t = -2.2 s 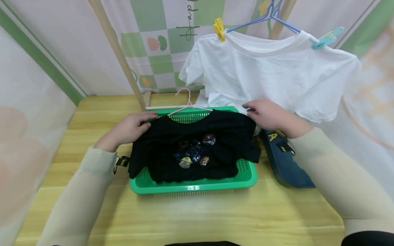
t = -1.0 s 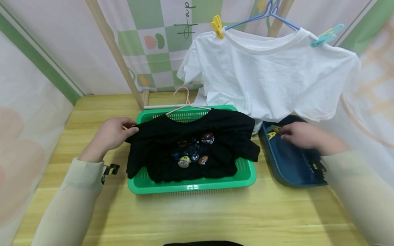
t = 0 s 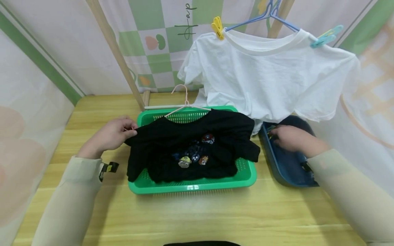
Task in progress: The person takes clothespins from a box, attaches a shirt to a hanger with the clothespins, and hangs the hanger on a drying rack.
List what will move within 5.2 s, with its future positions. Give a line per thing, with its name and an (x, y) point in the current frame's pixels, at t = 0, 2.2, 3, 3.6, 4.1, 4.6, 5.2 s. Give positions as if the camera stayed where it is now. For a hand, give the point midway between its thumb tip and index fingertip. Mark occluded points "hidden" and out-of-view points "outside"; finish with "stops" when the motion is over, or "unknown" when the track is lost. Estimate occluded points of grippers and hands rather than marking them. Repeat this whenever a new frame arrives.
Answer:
pink wire hanger: (187, 103) (189, 99) (194, 98) (196, 96) (200, 83) (200, 95) (198, 96)
yellow clothespin: (272, 136) hidden (264, 121) (196, 115) (162, 111) (155, 117) (151, 114)

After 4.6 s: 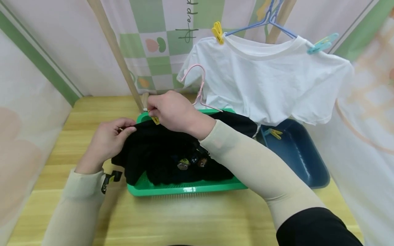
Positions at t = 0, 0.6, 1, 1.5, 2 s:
pink wire hanger: (200, 98) (198, 99) (196, 98) (193, 99) (189, 100)
right hand: (157, 114) (158, 120) (170, 120) (211, 123) (258, 121)

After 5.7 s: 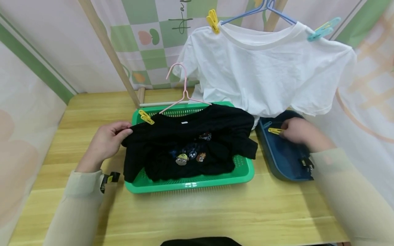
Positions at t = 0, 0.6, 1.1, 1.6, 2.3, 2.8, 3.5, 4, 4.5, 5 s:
yellow clothespin: (275, 131) (269, 123) (265, 112) (248, 102) (234, 104) (232, 105) (232, 105) (228, 112) (232, 113) (235, 117)
right hand: (290, 133) (282, 120) (277, 109) (261, 99) (249, 100) (246, 101) (246, 100) (240, 107) (244, 119) (259, 129)

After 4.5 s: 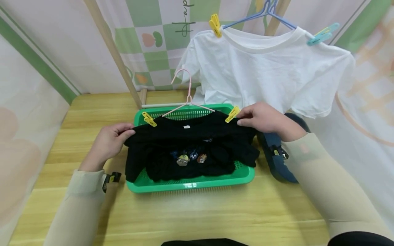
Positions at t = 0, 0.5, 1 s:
pink wire hanger: (189, 100) (191, 102) (197, 97)
yellow clothespin: (233, 115) (236, 119) (246, 114)
right hand: (245, 121) (260, 131) (265, 125)

